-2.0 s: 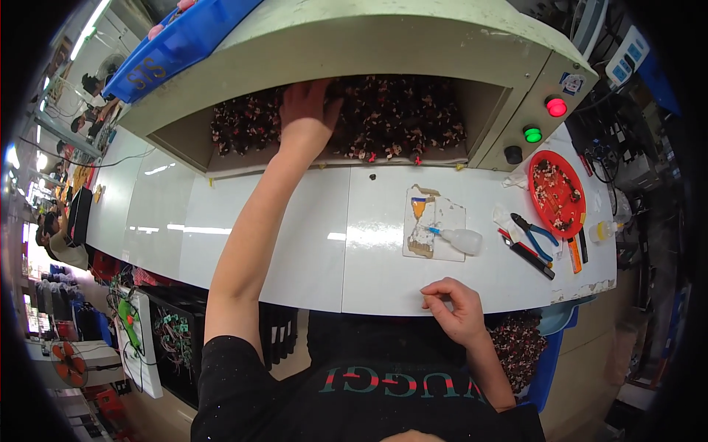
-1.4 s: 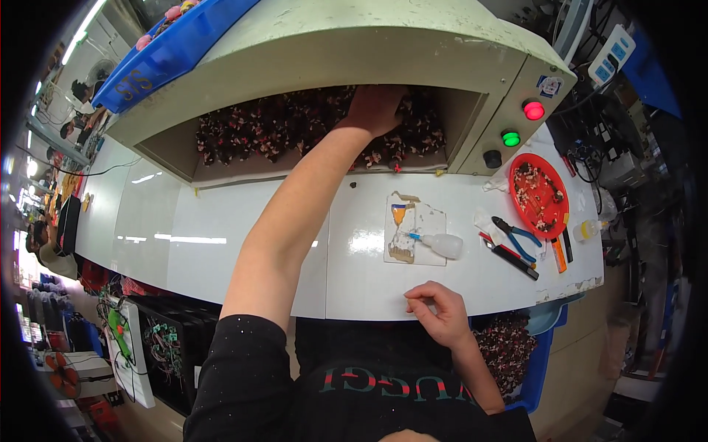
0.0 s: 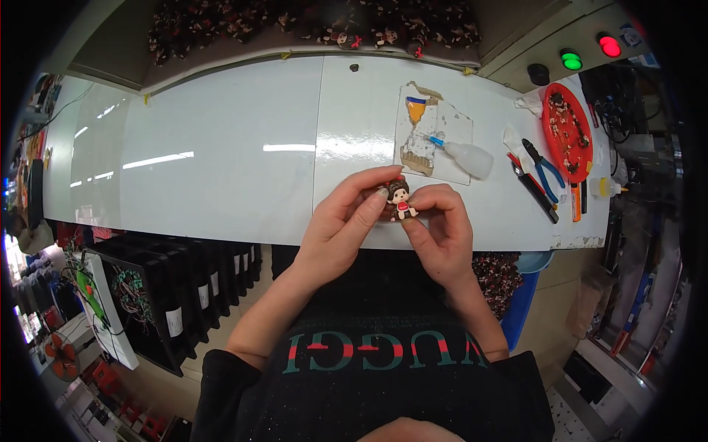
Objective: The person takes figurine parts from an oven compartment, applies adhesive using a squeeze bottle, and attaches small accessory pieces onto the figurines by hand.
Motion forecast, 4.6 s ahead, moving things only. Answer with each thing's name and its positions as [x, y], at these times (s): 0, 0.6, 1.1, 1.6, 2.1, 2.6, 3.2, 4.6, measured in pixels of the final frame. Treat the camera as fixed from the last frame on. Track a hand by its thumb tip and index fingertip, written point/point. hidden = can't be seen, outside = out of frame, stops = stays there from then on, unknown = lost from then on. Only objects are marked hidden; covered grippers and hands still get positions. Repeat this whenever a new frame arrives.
small brown monkey figurine with red bow: [400, 201] [404, 203] [401, 209] [411, 217] [422, 226] [423, 227] [411, 218] [399, 212]
translucent glue bottle with blue nozzle: [468, 158] [468, 158] [468, 158] [468, 158] [468, 158] [468, 158] [468, 158] [476, 218]
left hand: [382, 198]/[396, 169] [385, 207]/[397, 177] [386, 213]/[400, 176] [415, 234]/[412, 181] [426, 250]/[434, 194] [427, 249]/[436, 199] [419, 241]/[421, 194] [405, 242]/[402, 185]
right hand: [401, 225]/[415, 203] [396, 224]/[414, 201] [390, 227]/[409, 208] [408, 228]/[423, 200] [424, 227]/[437, 205] [421, 230]/[439, 210] [428, 230]/[441, 201] [459, 235]/[470, 212]

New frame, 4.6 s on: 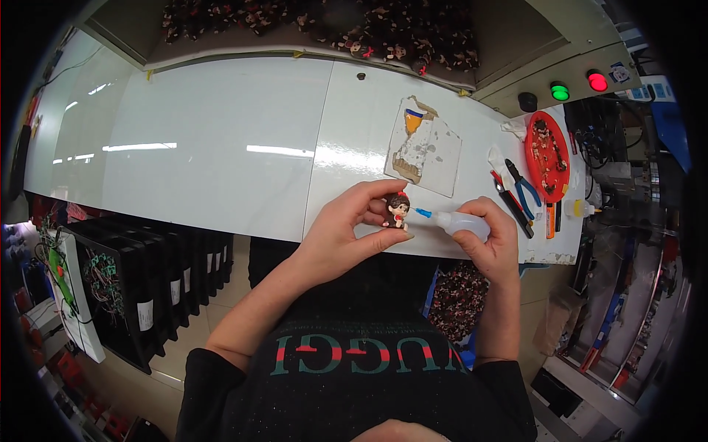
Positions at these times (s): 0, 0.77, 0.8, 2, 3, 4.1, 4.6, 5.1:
small brown monkey figurine with red bow: [397, 210] [397, 212] [397, 212] [401, 211] [421, 223] [417, 224] stops
translucent glue bottle with blue nozzle: [461, 224] [466, 228] [465, 228] [453, 178] [459, 171] stops
left hand: [401, 238]/[401, 186] [401, 237]/[405, 185] [400, 238]/[405, 184] [399, 237]/[404, 183] [424, 243]/[420, 206] [424, 247]/[412, 208] stops
right hand: [448, 236]/[459, 217] [444, 243]/[470, 218] [444, 243]/[469, 217] [461, 182]/[465, 170] [413, 226]/[439, 209] [404, 231]/[429, 211] stops

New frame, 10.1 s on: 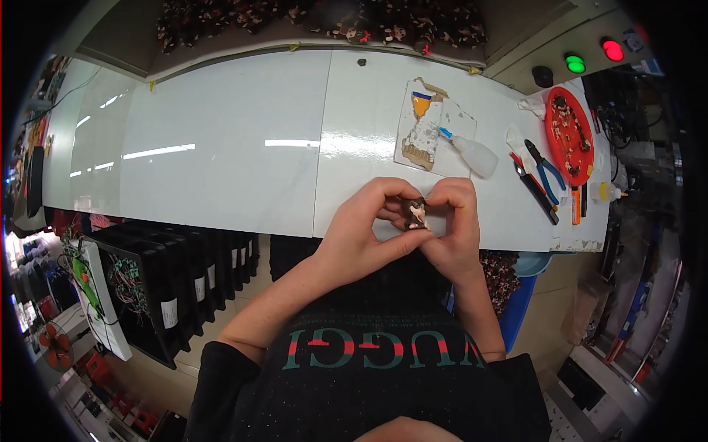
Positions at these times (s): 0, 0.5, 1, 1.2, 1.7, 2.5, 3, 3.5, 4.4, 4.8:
small brown monkey figurine with red bow: [415, 214] [416, 214] [423, 216] [422, 214] [427, 210] [407, 201] [412, 207] [408, 208] [403, 209] [413, 215]
translucent glue bottle with blue nozzle: [475, 156] [475, 156] [475, 156] [475, 156] [475, 156] [481, 165] [484, 221] [480, 222] [472, 166] [481, 163]
left hand: [423, 240]/[414, 197] [429, 235]/[420, 193] [433, 235]/[419, 195] [435, 232]/[420, 195] [441, 226]/[431, 196] [413, 227]/[412, 175] [418, 234]/[421, 180] [416, 234]/[417, 180] [412, 234]/[411, 190] [420, 232]/[423, 198]
right hand: [407, 225]/[430, 201] [405, 225]/[424, 199] [401, 224]/[430, 201] [402, 223]/[430, 200] [413, 216]/[434, 198] [471, 182]/[481, 158] [465, 244]/[480, 209] [459, 244]/[476, 211] [477, 172]/[476, 157] [555, 200]/[553, 188]

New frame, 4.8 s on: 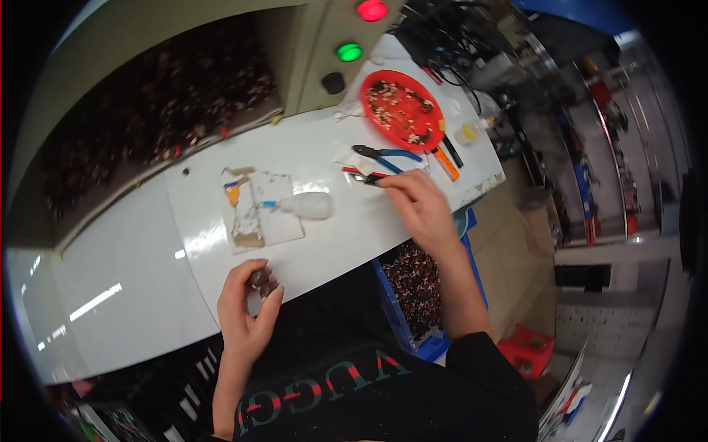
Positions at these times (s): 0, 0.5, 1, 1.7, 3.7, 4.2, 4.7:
translucent glue bottle with blue nozzle: [306, 206] [306, 206] [306, 206] [328, 164] [340, 131] stops
orange utility knife: [446, 164] [450, 163] [437, 172] [359, 142] [358, 104] stops
left hand: [277, 293]/[264, 266] [286, 283]/[273, 256] [284, 286]/[268, 256] [277, 290]/[260, 262] [280, 289]/[263, 261] unknown
right hand: [393, 194]/[386, 184] [453, 168]/[452, 153] [417, 180]/[417, 171] [315, 162]/[324, 131] [359, 90]/[368, 111] stops

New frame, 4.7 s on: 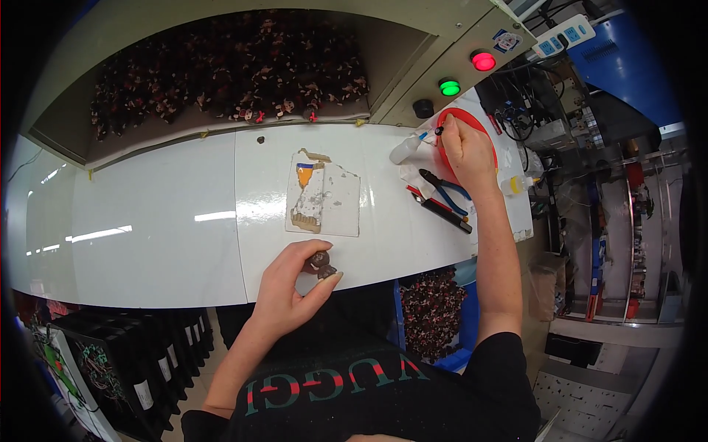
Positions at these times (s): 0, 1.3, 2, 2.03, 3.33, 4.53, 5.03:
small brown monkey figurine with red bow: [321, 264] hidden [319, 259] [318, 259] [322, 255] [316, 256] [312, 253]
orange utility knife: [445, 133] [519, 218] [505, 221] stops
left hand: [333, 278]/[325, 248] [338, 276]/[332, 246] [331, 269]/[315, 241] [331, 268]/[314, 241] [338, 269]/[313, 234] [328, 273]/[315, 243] [318, 269]/[313, 230]
right hand: [449, 120]/[446, 139] [515, 213]/[520, 211] [313, 264]/[324, 249] [313, 264]/[323, 248] [309, 264]/[330, 243] [312, 268]/[329, 243] [322, 259]/[334, 242]

